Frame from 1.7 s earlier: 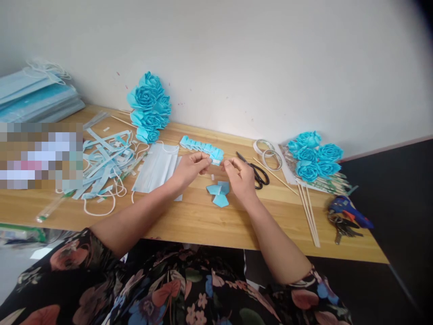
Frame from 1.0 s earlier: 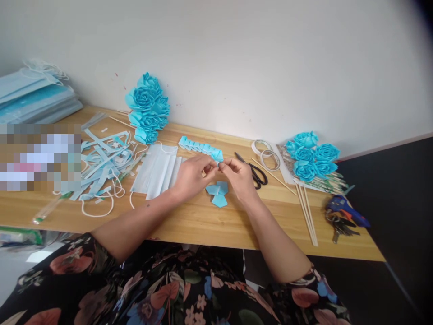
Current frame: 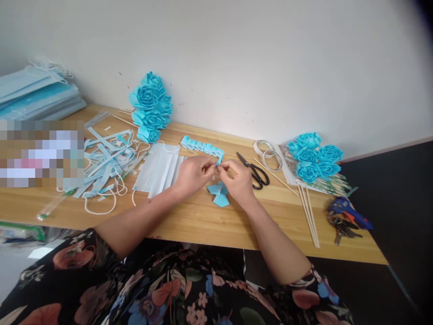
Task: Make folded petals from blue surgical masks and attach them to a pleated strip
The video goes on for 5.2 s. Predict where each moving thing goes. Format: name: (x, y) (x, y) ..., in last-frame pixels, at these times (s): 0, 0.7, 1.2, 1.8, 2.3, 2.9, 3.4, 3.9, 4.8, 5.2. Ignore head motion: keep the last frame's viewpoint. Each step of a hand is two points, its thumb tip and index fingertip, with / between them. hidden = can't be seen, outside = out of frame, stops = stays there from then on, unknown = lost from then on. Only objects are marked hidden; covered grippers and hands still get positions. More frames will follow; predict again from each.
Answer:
folded blue mask petal: (219, 159) (220, 157) (226, 153) (234, 149) (235, 148) (235, 148) (237, 146) (240, 144) (236, 149) (228, 153)
left hand: (210, 167)/(211, 174) (204, 154)/(205, 159) unknown
right hand: (221, 168)/(220, 174) (226, 164)/(225, 168) (229, 160)/(228, 164) (236, 156)/(235, 159) (237, 155)/(236, 159) (237, 156)/(235, 159) (239, 154)/(237, 157) (241, 149)/(242, 151) (235, 153)/(237, 158) (229, 159)/(230, 160)

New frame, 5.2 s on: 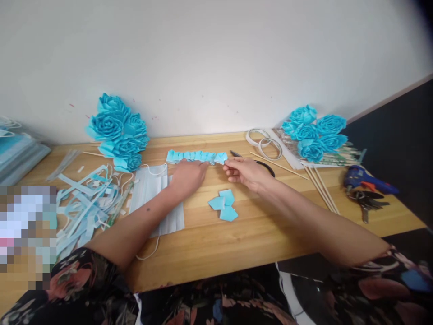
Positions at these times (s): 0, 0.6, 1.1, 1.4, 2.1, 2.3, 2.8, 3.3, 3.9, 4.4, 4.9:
left hand: (203, 170)/(204, 168) (202, 169)/(204, 169) (200, 169)/(208, 163) (202, 170)/(211, 163) (203, 169)/(211, 164) (203, 169)/(212, 161) (203, 169)/(212, 161) (204, 169)/(211, 161) (202, 166)/(203, 168) (202, 168)/(207, 163) (203, 168)/(203, 165)
right hand: (223, 163)/(225, 165) (220, 165)/(219, 165) (221, 165)/(218, 168) (220, 165)/(218, 168) (228, 163)/(225, 153) (229, 161)/(226, 149) (222, 160)/(221, 149) stops

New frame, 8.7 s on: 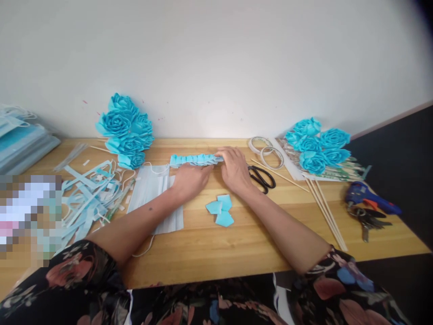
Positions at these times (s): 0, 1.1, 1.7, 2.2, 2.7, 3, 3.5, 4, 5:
folded blue mask petal: (219, 159) (219, 162) (217, 163) (217, 163) (217, 162) (213, 160) (211, 159) (207, 160) hidden
left hand: (206, 172)/(208, 173) (202, 172)/(207, 165) (203, 171)/(208, 168) (202, 172)/(206, 171) (200, 170)/(201, 169) (199, 169)/(202, 168) (199, 170)/(203, 168) (197, 170)/(195, 173) (196, 171)/(198, 172)
right hand: (227, 166)/(214, 157) (227, 164)/(215, 160) (226, 166)/(213, 160) (225, 165)/(214, 160) (225, 165)/(212, 157) (219, 160)/(209, 158) (219, 155)/(206, 151) (213, 157)/(203, 157) (201, 160)/(202, 158)

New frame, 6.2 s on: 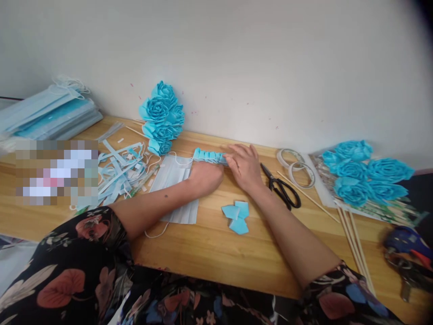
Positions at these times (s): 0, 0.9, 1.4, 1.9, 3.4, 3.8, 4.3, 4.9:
folded blue mask petal: (229, 211) (229, 211) (229, 211) (229, 211) (222, 206) (221, 209) (229, 182) (227, 180)
left hand: (217, 171)/(215, 172) (214, 170)/(211, 170) (212, 170)/(211, 172) (216, 172)/(211, 173) (218, 204)/(222, 200) (222, 189)/(223, 185) (220, 168)/(222, 167) (226, 183)/(217, 186)
right hand: (227, 157)/(222, 158) (225, 158)/(221, 153) (220, 160)/(219, 148) (236, 153)/(231, 155) (237, 208)/(230, 206) (230, 211)/(225, 204) (232, 188)/(228, 189) (237, 181)/(227, 181)

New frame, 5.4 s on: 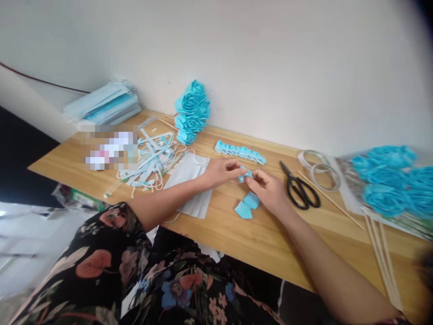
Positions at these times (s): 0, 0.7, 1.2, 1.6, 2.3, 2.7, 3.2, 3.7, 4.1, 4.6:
left hand: (245, 171)/(239, 175) (243, 172)/(239, 175) (243, 172)/(239, 176) (243, 171)/(239, 175) (242, 177)/(239, 181) (241, 177)/(239, 182) (241, 179)/(240, 182) (243, 174)/(238, 178) (244, 173)/(239, 178) (241, 170)/(238, 174)
right hand: (245, 178)/(246, 183) (248, 176)/(249, 180) (252, 173)/(251, 176) (252, 175)/(252, 183) (249, 180)/(249, 185) (249, 180)/(250, 187) (250, 180)/(249, 188) (261, 172)/(254, 172) (250, 176)/(247, 180) (249, 177)/(247, 181)

